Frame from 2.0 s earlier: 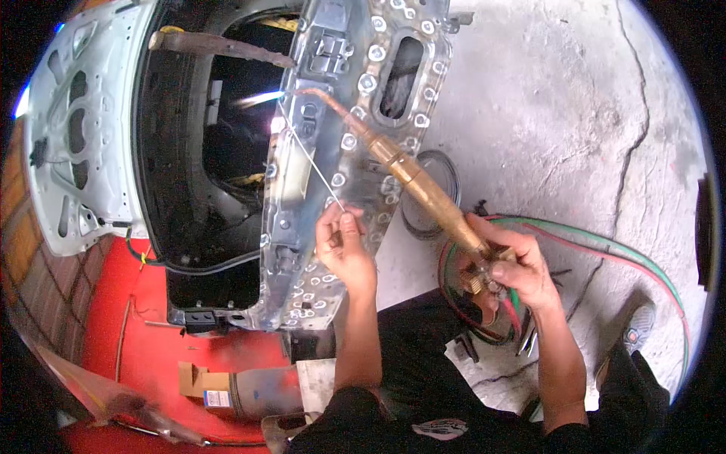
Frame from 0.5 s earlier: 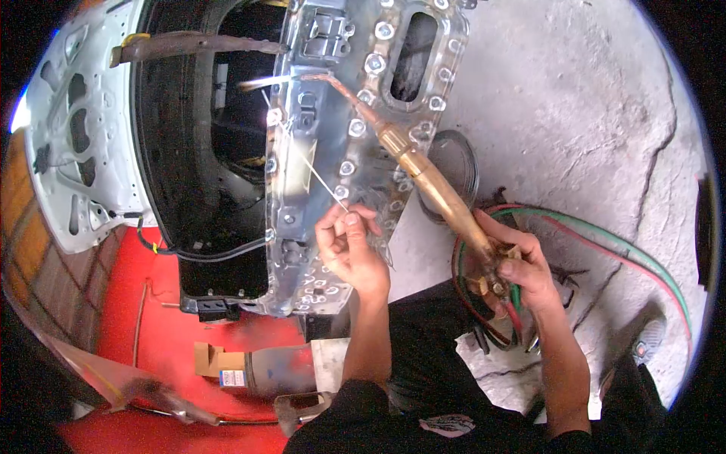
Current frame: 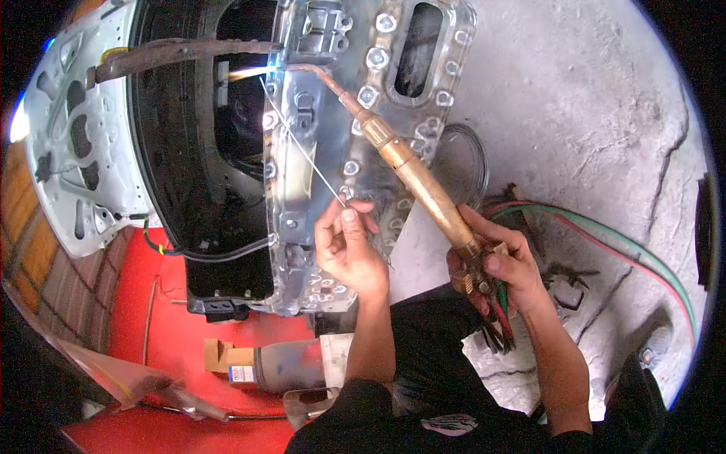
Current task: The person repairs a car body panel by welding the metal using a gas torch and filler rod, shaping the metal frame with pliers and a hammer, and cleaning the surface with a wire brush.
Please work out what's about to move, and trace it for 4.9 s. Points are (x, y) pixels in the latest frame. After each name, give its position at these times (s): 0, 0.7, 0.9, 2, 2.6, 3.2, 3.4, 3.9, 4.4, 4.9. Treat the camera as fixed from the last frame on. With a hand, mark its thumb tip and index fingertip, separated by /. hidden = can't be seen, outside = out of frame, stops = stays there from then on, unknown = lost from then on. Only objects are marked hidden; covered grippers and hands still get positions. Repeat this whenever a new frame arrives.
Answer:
brass gas torch: (413, 173) (412, 189) (466, 134) (583, 95) (620, 86) (672, 111) (676, 115) (683, 151) (662, 113) (636, 60)
thin filler wire with bundled end: (340, 201) (347, 199) (368, 191) (456, 140) hidden hidden hidden hidden hidden hidden
long rusty locking pliers: (179, 50) (179, 50) (179, 50) (179, 50) (201, 48) (209, 48) (211, 48) (199, 51) (195, 55) outside
left hand: (351, 210)/(343, 197) (353, 209)/(344, 198) (373, 210)/(363, 198) (494, 162)/(493, 140) (139, 66)/(141, 56) (153, 47)/(154, 48) (162, 46)/(162, 53) (154, 50)/(156, 46) (153, 75)/(156, 52) (172, 1)/outside
right hand: (491, 259)/(456, 215) (517, 289)/(475, 230) (555, 288)/(512, 208) (587, 292)/(607, 185) (584, 311)/(629, 195) (610, 330)/(666, 205) (607, 344)/(656, 216) (595, 365)/(663, 237) (599, 333)/(653, 212) (615, 264)/(651, 154)

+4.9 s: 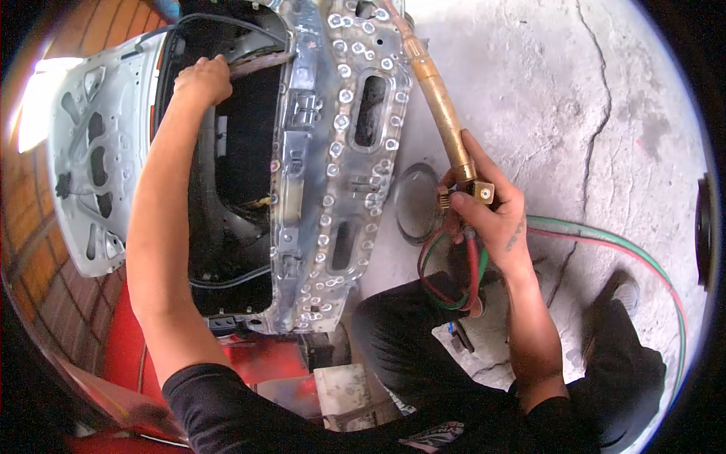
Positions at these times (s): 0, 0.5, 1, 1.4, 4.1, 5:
brass gas torch: (438, 98) (445, 93) (527, 134) (556, 178) (567, 185) (567, 185)
long rusty locking pliers: (238, 68) (242, 63) (249, 56) (248, 49) hidden hidden
left hand: (215, 81)/(214, 66) (223, 71)/(218, 57) (229, 65)/(227, 56) (219, 57)/(224, 47) (409, 303)/(408, 302) (457, 328)/(452, 329)
right hand: (452, 199)/(465, 139) (468, 188)/(471, 131) (543, 176)/(540, 157) (562, 203)/(565, 192) (216, 62)/(196, 30) (262, 121)/(250, 102)

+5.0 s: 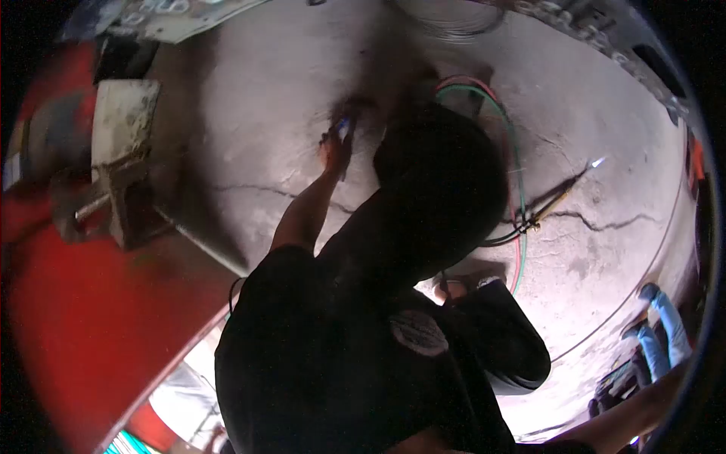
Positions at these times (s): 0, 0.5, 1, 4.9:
metal hammer: (346, 136) (406, 131) hidden hidden
left hand: (347, 138)/(336, 131) (336, 129)/(331, 121) (699, 244)/(693, 202) unknown

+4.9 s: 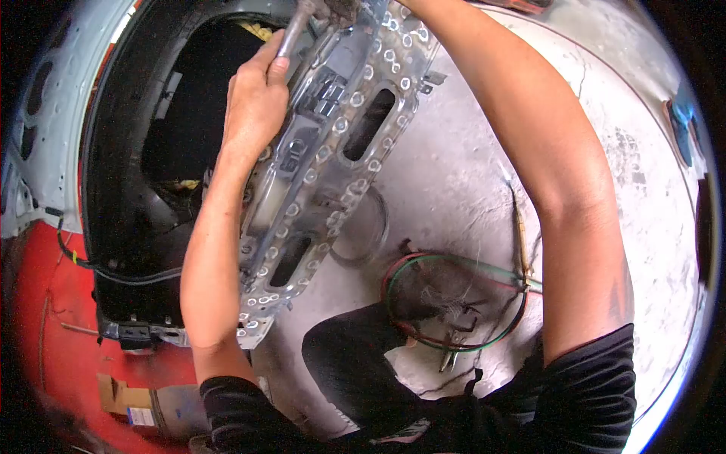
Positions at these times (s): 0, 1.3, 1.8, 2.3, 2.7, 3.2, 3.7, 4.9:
brass gas torch: (522, 241) (522, 241) (521, 245) (518, 251) (499, 264) (496, 235) (463, 241) (418, 150)
wooden wire brush: hidden hidden hidden hidden hidden hidden (398, 283) (360, 220)

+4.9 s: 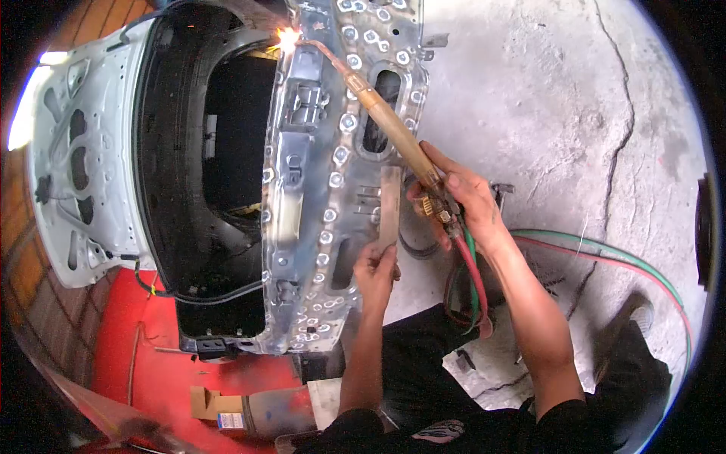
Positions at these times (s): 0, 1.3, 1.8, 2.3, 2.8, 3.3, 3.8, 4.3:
brass gas torch: (392, 127) (389, 122) (388, 123) (387, 124) (415, 134) (474, 128) (476, 158) (529, 192)
wooden wire brush: (389, 213) (386, 207) (381, 206) (380, 207) (247, 146) (251, 93) (285, 66) (461, 199)
left hand: (391, 248)/(390, 251) (392, 237)/(390, 233) (392, 236)/(386, 231) (389, 237)/(383, 230) (239, 198)/(243, 182) (219, 115)/(237, 131) (256, 115)/(238, 98) (445, 238)/(440, 226)
right hand: (453, 172)/(425, 150) (450, 165)/(422, 150) (451, 165)/(423, 151) (447, 169)/(419, 152) (479, 189)/(450, 161) (535, 202)/(507, 162) (531, 221)/(507, 177) (560, 220)/(540, 178)

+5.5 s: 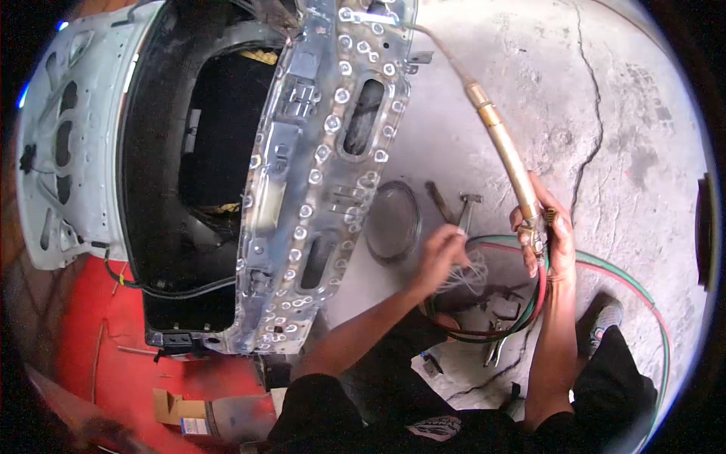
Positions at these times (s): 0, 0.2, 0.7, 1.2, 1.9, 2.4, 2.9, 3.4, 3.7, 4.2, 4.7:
brass gas torch: (505, 150) (450, 154) (400, 128) (381, 115) stops
thin filler wire with bundled end: (463, 259) (392, 209) (339, 141) (347, 105) (356, 103) (359, 103) stops
left hand: (462, 239)/(465, 240) (371, 217)/(374, 205) (323, 178)/(320, 169) (323, 150)/(319, 141) (329, 147)/(323, 139) stops
right hand: (561, 211)/(524, 179) (520, 209)/(479, 181) (467, 169)/(430, 158) (442, 151)/(410, 146) (436, 157)/(406, 150) stops

